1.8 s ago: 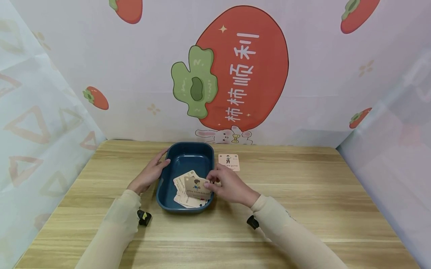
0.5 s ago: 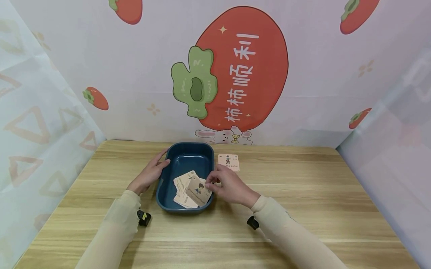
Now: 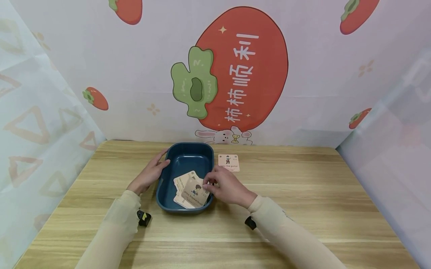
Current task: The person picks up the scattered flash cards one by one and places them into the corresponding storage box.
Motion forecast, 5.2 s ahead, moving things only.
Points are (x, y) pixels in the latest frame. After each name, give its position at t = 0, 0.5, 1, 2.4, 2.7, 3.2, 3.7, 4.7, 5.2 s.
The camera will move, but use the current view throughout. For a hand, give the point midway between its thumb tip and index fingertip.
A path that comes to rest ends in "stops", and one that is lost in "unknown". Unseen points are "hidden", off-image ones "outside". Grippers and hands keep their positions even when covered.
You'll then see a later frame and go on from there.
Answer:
right hand: (203, 189) (206, 186) (213, 181) (234, 169) (234, 168) (235, 165) (233, 162) (234, 164) (236, 165)

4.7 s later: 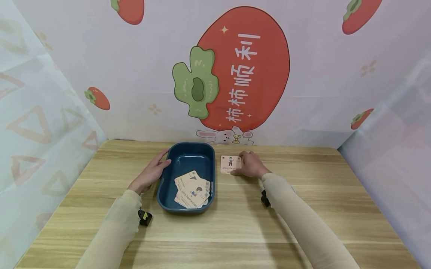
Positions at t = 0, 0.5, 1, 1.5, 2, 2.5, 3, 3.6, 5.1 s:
flash card with guitar player: (231, 164) (233, 166) (234, 168) (233, 169) (233, 170) (234, 167) (233, 161) (225, 161) (199, 183)
right hand: (235, 165) (237, 166) (242, 164) (244, 163) (244, 167) (244, 165) (244, 162) (237, 163) (210, 181)

